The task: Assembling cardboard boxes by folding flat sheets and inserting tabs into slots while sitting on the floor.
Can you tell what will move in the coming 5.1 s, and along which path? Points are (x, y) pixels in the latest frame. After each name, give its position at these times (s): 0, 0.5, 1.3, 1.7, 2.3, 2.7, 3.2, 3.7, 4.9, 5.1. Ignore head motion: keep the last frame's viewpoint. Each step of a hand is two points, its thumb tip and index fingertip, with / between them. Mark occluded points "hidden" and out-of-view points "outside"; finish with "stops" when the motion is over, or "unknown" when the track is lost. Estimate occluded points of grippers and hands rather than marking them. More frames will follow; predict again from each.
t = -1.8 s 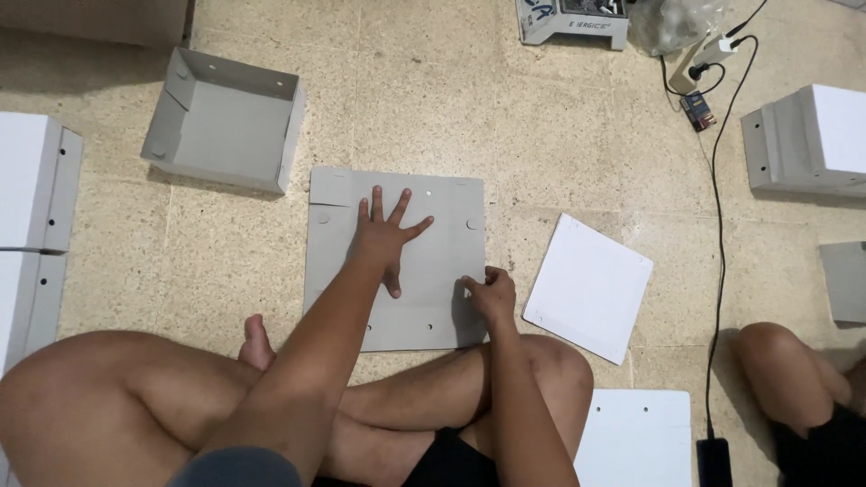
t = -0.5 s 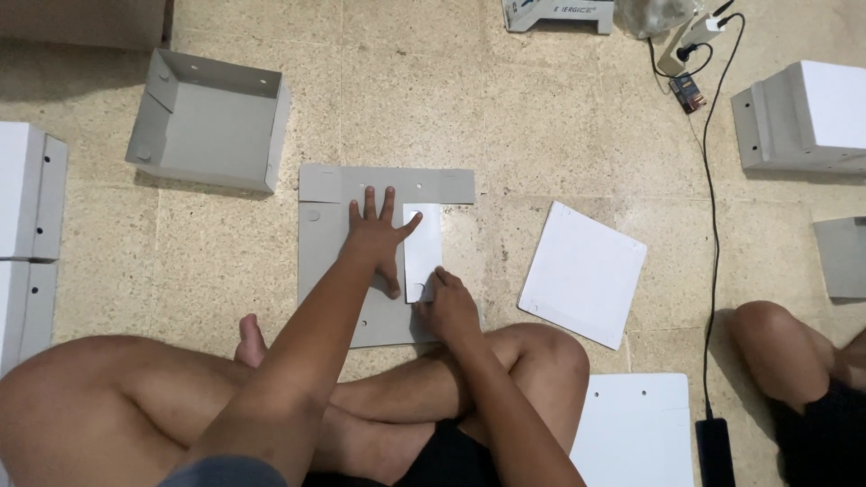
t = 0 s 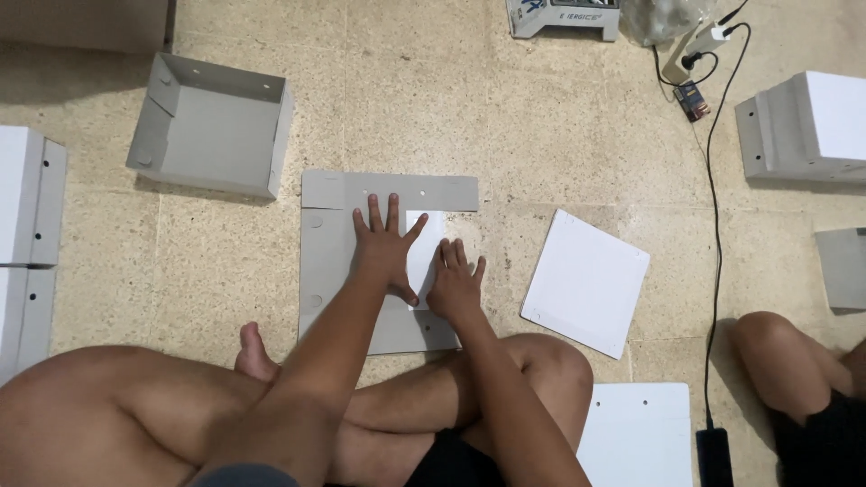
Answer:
right hand: (440, 293)/(440, 250) (454, 290)/(445, 258) (441, 317)/(443, 283) (494, 240)/(490, 228) (466, 201)/(456, 191) (428, 232)/(434, 206) (427, 238)/(437, 210) (431, 206)/(438, 174) (456, 291)/(474, 265) (479, 302)/(487, 295)

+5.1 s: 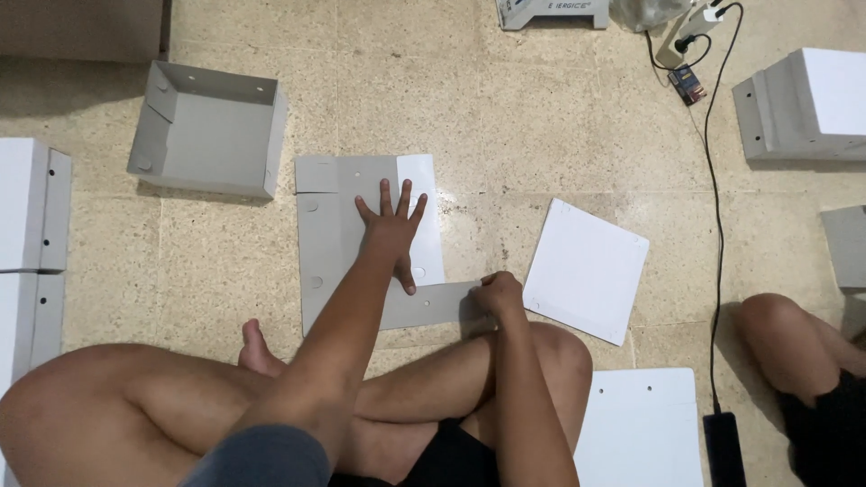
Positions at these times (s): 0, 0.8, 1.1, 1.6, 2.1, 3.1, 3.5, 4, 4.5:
right hand: (476, 293)/(485, 286) (441, 296)/(443, 300) (436, 295)/(442, 300) (445, 301)/(460, 306) (444, 284)/(459, 293) (420, 206)/(428, 179) (416, 236)/(420, 206) (407, 242)/(416, 203) (400, 235)/(415, 204)

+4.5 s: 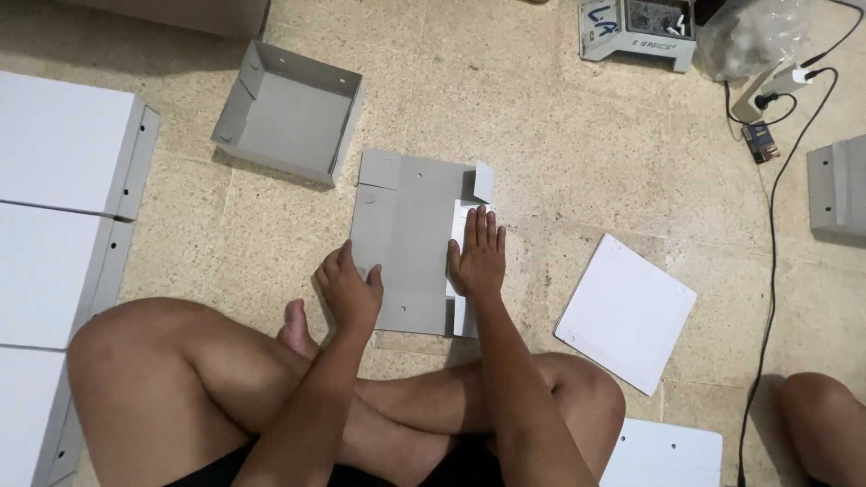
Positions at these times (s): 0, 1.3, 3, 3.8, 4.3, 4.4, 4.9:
grey and white cardboard box blank: (415, 245) (431, 248) (437, 247) stops
left hand: (380, 267)/(350, 244) (454, 305)/(426, 269) (419, 296)/(425, 289) (456, 316)/(426, 260) (448, 300)/(427, 243) (445, 295)/(426, 241) (437, 289)/(424, 247)
right hand: (452, 240)/(471, 212) (453, 240)/(471, 213) (386, 253)/(394, 232) (380, 272)/(395, 245) (363, 216)/(385, 187) (362, 208)/(385, 181) (359, 206)/(407, 178)

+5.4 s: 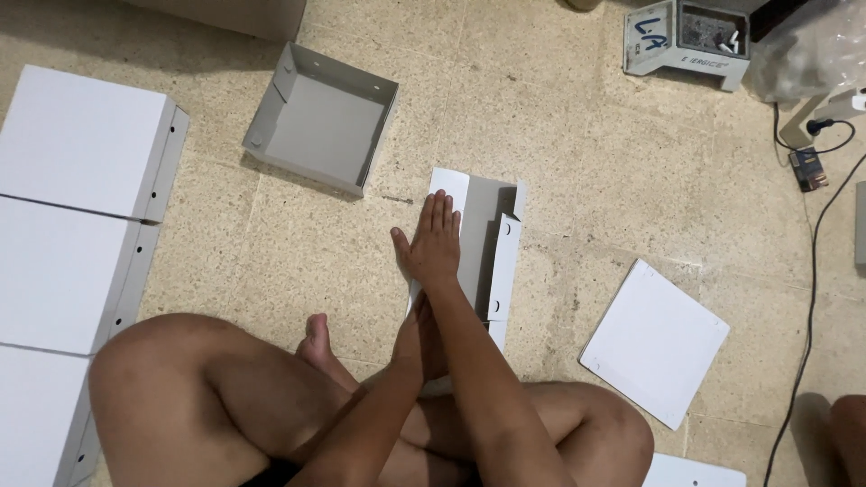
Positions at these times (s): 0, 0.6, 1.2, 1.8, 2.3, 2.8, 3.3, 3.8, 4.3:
grey and white cardboard box blank: (463, 265) (465, 271) (469, 271) (469, 277) (471, 287) (469, 298) (471, 297) stops
left hand: (465, 339)/(456, 297) (475, 331)/(459, 297) (477, 354)/(460, 301) (454, 318)/(446, 278) (421, 333)/(428, 300) (443, 330)/(424, 304) (416, 309)/(409, 298) stops
right hand: (393, 226)/(430, 199) (390, 230)/(433, 193) (408, 264)/(439, 229) (484, 301)/(494, 273) (478, 313)/(493, 285) (465, 336)/(492, 315) (529, 320)/(528, 308) (536, 329)/(538, 323) (529, 336)/(541, 329)

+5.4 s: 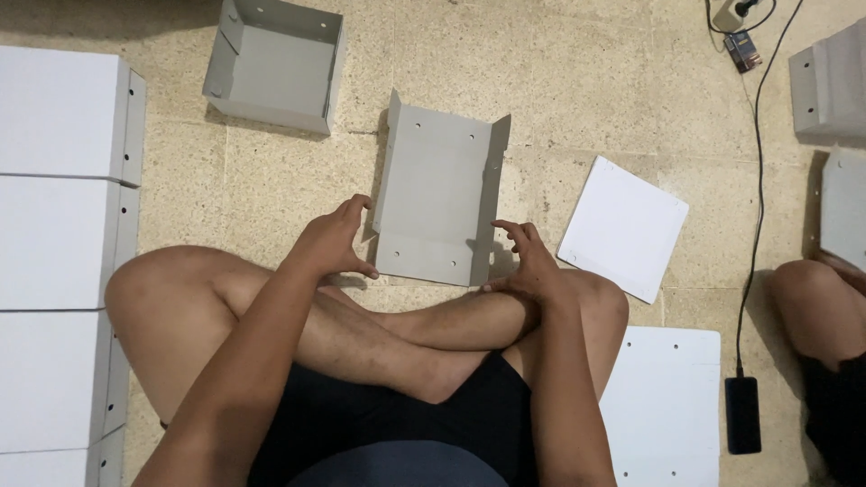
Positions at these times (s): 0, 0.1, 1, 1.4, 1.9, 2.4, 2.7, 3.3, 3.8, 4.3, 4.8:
grey and white cardboard box blank: (438, 195) (438, 196) (433, 184) (428, 175) (431, 170) (430, 176) (429, 184) stops
left hand: (371, 280)/(367, 209) (375, 279)/(366, 209) (382, 236)/(352, 193) (376, 206)/(345, 182) (379, 186)/(366, 205) (375, 190)/(363, 215) (373, 220)/(356, 232) (369, 219)/(355, 235) (383, 212)/(361, 232) (481, 220)/(475, 220) (487, 221)/(479, 219)
right hand: (486, 290)/(495, 224) (484, 290)/(494, 223) (486, 247)/(500, 212) (483, 217)/(496, 197) (489, 205)/(493, 216) (482, 220)/(486, 234) (485, 227)/(490, 241) (485, 229)/(488, 250) (483, 230)/(485, 251) (483, 233)/(484, 250) (486, 238)/(483, 242)

